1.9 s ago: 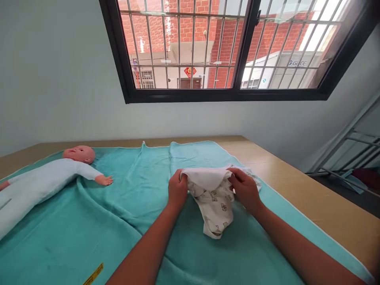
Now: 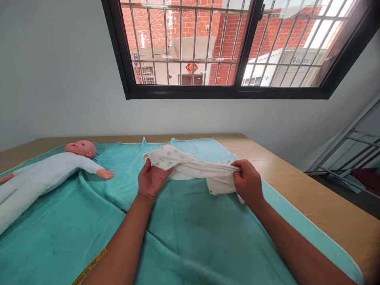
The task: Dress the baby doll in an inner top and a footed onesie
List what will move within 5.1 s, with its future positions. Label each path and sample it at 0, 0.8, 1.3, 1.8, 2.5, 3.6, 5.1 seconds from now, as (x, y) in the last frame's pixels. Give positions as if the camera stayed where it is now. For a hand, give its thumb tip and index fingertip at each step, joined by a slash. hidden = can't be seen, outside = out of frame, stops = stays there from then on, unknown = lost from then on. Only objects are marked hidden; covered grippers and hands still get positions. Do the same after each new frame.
white printed baby top: (193, 167) (177, 228) (169, 177) (161, 178) (165, 177) (168, 178) (176, 175)
left hand: (149, 157)/(156, 148) outside/(19, 161) (110, 155)/(116, 151) unknown
right hand: (239, 170)/(233, 167) (253, 154)/(244, 165) (196, 136)/(196, 143) (195, 169)/(197, 170) (181, 176)/(177, 175) (187, 177)/(185, 166) (192, 167)/(190, 164)

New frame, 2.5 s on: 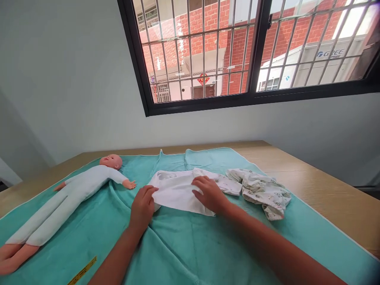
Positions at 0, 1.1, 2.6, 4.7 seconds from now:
baby doll with white cloth body: (85, 184) (85, 184) (85, 184) (78, 169)
white printed baby top: (181, 190) (184, 191) (191, 188) (137, 181)
left hand: (153, 196)/(160, 192) (140, 185)/(141, 183) (196, 204)/(195, 206) (41, 232)/(36, 224)
right hand: (196, 190)/(193, 188) (203, 190)/(201, 179) (208, 180)/(205, 176) (104, 151)/(98, 160)

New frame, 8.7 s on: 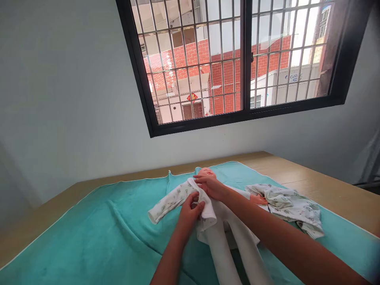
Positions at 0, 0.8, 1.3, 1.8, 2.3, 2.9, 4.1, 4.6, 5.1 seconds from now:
baby doll with white cloth body: (220, 214) (220, 214) (220, 214) (220, 214) (213, 209) (203, 211) hidden (208, 210) (208, 210)
white printed baby top: (193, 198) (199, 199) (211, 211) (222, 207) (241, 224) (232, 220) (242, 206) (213, 203) (215, 206)
left hand: (205, 201)/(201, 194) (219, 223)/(216, 210) (247, 245)/(256, 251) (238, 209)/(238, 209) (236, 192)/(238, 190) (218, 185)/(222, 187) unknown
right hand: (195, 181)/(195, 182) (198, 183)/(196, 183) (205, 182)/(199, 181) (259, 190)/(255, 189) (268, 188)/(266, 185) (238, 199)/(241, 200) (237, 184)/(227, 181) (222, 210)/(221, 205) unknown

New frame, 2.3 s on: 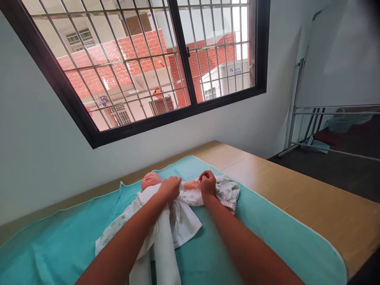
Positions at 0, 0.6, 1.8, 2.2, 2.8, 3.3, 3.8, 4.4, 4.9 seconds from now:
baby doll with white cloth body: (157, 212) (142, 220) hidden (145, 219) stops
white printed baby top: (178, 220) (169, 220) (159, 211) (142, 213) (149, 213) (140, 214) (137, 220) (140, 218) (144, 214)
left hand: (176, 190)/(178, 187) (154, 189)/(159, 190) unknown
right hand: (202, 178)/(200, 176) (177, 196)/(180, 196) (157, 188)/(154, 186) (145, 219)/(145, 214) unknown

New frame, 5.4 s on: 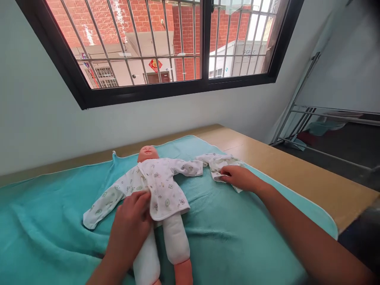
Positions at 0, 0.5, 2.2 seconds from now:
white printed onesie pants: (222, 166) (221, 186) outside
left hand: (148, 208)/(154, 195) (159, 215)/(166, 206) unknown
right hand: (222, 177)/(226, 178) (218, 165)/(214, 170) outside

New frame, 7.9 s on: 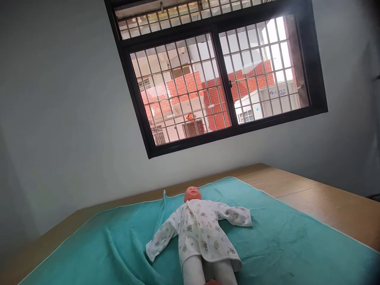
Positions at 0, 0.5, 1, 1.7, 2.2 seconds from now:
white printed onesie pants: hidden (196, 279) outside outside outside
left hand: (202, 202)/(205, 193) (193, 191)/(202, 192) outside/(188, 281) (185, 280)/outside (193, 258)/(185, 251)

